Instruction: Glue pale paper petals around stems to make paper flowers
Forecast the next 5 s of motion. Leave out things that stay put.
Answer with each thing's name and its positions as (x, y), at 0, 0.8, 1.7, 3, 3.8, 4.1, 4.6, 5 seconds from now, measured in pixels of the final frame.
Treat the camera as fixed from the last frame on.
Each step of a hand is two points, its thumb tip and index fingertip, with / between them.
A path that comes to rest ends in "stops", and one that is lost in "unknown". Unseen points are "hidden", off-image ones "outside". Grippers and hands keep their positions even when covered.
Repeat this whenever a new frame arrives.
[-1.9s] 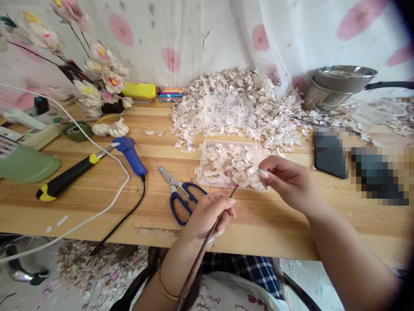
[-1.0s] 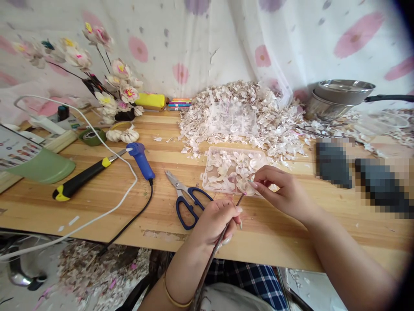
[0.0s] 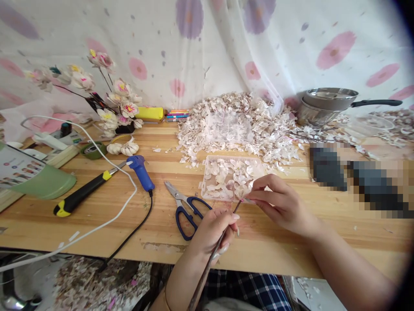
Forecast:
left hand: (239, 215)/(234, 229) (240, 218)/(231, 231) (244, 222)/(229, 238) (247, 224)/(231, 238) (248, 226)/(233, 237) (247, 227)/(233, 238) (246, 223)/(236, 243) (247, 223)/(235, 244)
right hand: (256, 198)/(245, 198) (254, 199)/(245, 199) (256, 202)/(246, 205) (257, 202)/(247, 205) (258, 202)/(246, 205) (258, 202)/(247, 205) (287, 186)/(287, 183) (281, 194)/(276, 191)

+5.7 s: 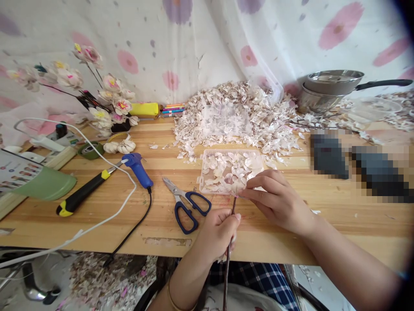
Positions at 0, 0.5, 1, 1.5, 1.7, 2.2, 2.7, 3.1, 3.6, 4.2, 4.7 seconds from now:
paper flower on brown stem: (233, 213) (237, 218) (240, 231) (254, 263) (256, 224) (249, 207) stops
left hand: (243, 215)/(233, 229) (245, 224)/(230, 246) (245, 250)/(244, 263) (247, 242)/(249, 239) (254, 240)/(247, 254) (260, 209)/(258, 230) (263, 207)/(257, 228) (266, 208)/(258, 229) (264, 210)/(261, 230) (266, 212)/(261, 232) (264, 212)/(262, 233)
right hand: (252, 194)/(240, 194) (261, 196)/(268, 178) (273, 230)/(253, 210) (281, 215)/(251, 204) (285, 211)/(255, 196) (259, 187)/(244, 191) (251, 192)/(233, 203) (251, 190)/(233, 204) (254, 191)/(238, 206) (252, 193)/(236, 208) (252, 193)/(236, 205)

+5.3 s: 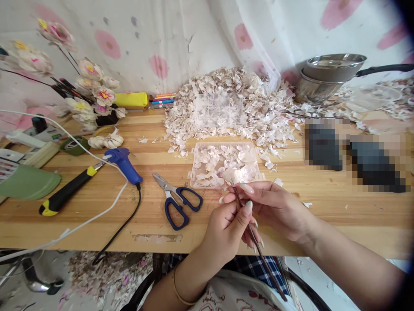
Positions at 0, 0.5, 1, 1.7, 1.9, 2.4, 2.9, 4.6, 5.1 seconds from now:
paper flower on brown stem: (239, 202) (241, 203) (242, 205) (252, 211) (254, 211) (240, 209) (235, 217) (221, 221) (212, 216)
left hand: (253, 204)/(254, 224) (254, 207)/(253, 227) (255, 211)/(255, 229) (267, 232)/(264, 240) (267, 233)/(264, 239) (251, 223)/(260, 236) (227, 208)/(243, 216) (226, 262)/(242, 277) (216, 231)/(227, 244)
right hand: (242, 187)/(226, 201) (242, 189)/(226, 203) (246, 193)/(228, 204) (264, 221)/(245, 231) (267, 223)/(243, 236) (257, 196)/(234, 186) (233, 212)/(222, 203) unknown

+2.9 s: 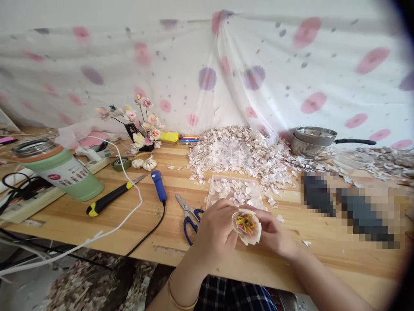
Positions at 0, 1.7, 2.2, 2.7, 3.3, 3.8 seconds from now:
paper flower on brown stem: (246, 227) (237, 230) (229, 229) (229, 211) (215, 213) (203, 220)
white tissue sheet: hidden hidden hidden (322, 305) (260, 256) (252, 261)
left hand: (241, 220)/(252, 228) (242, 250)/(251, 277) (232, 237)/(239, 255) (233, 222)/(241, 231) (233, 231)/(215, 236) (220, 248)/(204, 251)

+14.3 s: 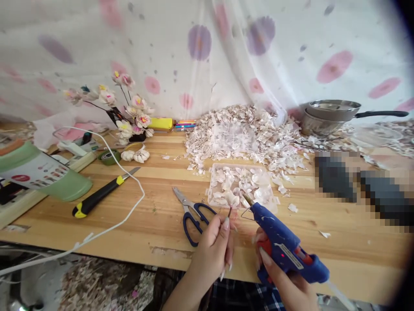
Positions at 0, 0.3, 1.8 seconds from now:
blue hot glue gun: (285, 242) hidden (271, 255)

